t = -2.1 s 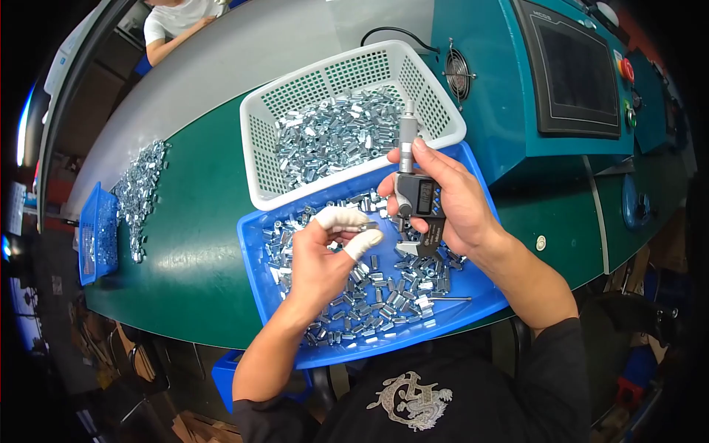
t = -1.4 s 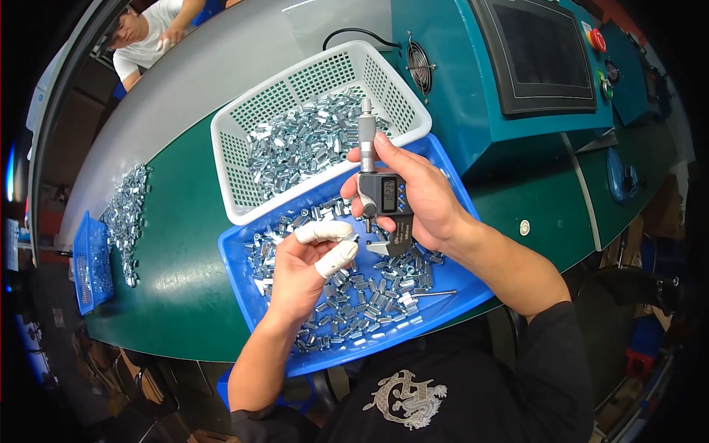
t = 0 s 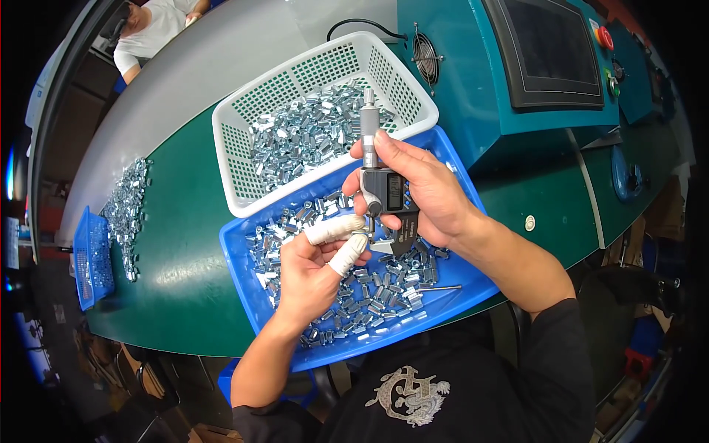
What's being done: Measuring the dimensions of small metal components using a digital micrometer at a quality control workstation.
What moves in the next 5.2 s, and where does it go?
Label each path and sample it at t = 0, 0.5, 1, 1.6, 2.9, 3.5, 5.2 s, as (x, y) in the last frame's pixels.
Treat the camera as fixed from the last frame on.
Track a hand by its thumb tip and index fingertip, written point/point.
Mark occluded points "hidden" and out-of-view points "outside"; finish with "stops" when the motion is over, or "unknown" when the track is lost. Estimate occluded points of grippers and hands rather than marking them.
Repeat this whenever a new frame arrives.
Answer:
small silver metal sleeve: (364, 231) (365, 232) (366, 232) (350, 220) hidden hidden hidden

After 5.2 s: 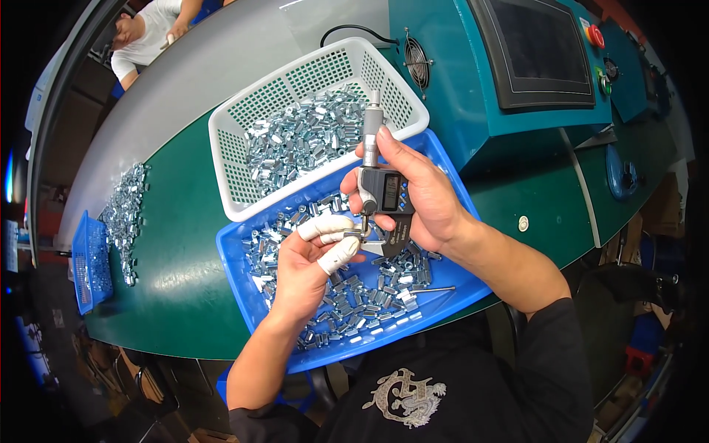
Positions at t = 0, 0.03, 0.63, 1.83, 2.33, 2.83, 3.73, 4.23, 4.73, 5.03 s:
left hand: (352, 243)/(352, 222) (352, 242)/(351, 222) (329, 228)/(318, 207) (364, 262)/(356, 253) (352, 235)/(345, 220) (350, 239)/(351, 224) (352, 244)/(353, 225) (352, 243)/(353, 224) (355, 240)/(353, 224) (305, 211)/(281, 184)

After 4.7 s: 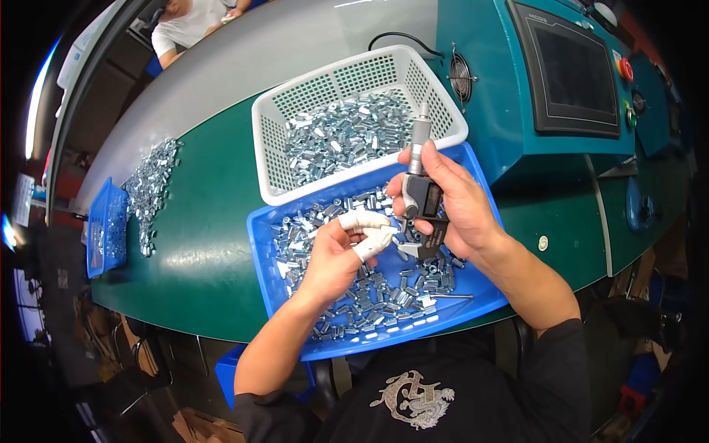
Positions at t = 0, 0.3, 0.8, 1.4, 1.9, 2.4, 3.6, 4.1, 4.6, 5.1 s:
small silver metal sleeve: hidden hidden hidden hidden hidden (388, 237) (389, 238) (390, 239) (389, 237) (376, 223)
left hand: (386, 238)/(386, 222) (341, 204)/(320, 175) (400, 281)/(392, 269) (406, 277)/(395, 266) (383, 243)/(387, 215) (384, 248)/(380, 225) (388, 245)/(385, 224) (389, 250)/(386, 229) (387, 246)/(385, 227) (369, 221)/(367, 209)

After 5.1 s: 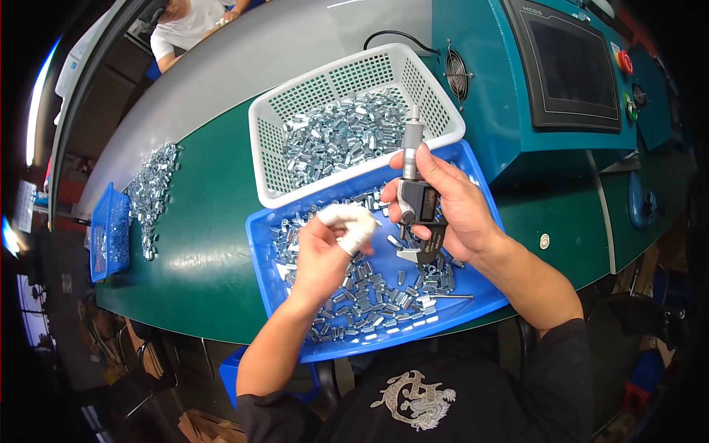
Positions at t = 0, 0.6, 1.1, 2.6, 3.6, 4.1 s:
left hand: (367, 222)/(364, 209) (372, 267)/(364, 249) (363, 277)/(363, 265) (390, 248)/(394, 231) (386, 248)/(390, 229) (369, 233)/(355, 205)

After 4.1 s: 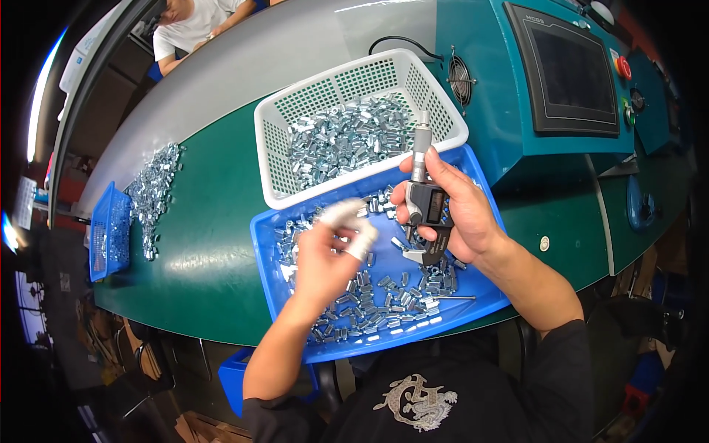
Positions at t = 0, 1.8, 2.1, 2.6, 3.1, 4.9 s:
left hand: (374, 235)/(360, 207) (390, 248)/(387, 229) (392, 251)/(393, 231) (391, 252)/(393, 232) (391, 252)/(393, 232) (389, 265)/(386, 256)

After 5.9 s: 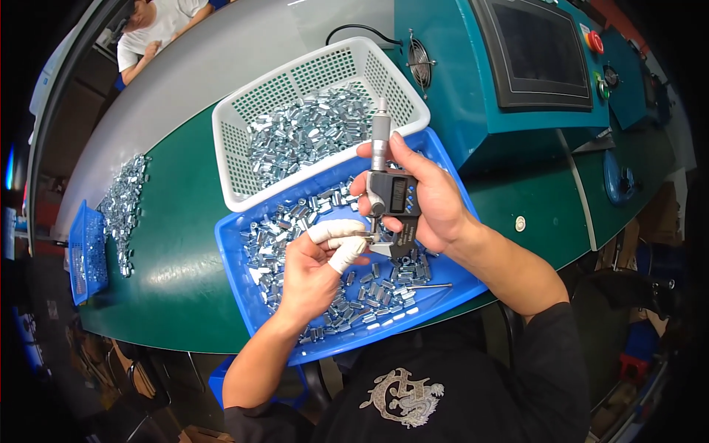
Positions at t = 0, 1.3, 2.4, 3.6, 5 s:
left hand: (359, 241)/(361, 226) (360, 244)/(363, 226) (363, 259)/(353, 240) (354, 238)/(356, 216) (361, 248)/(365, 228)

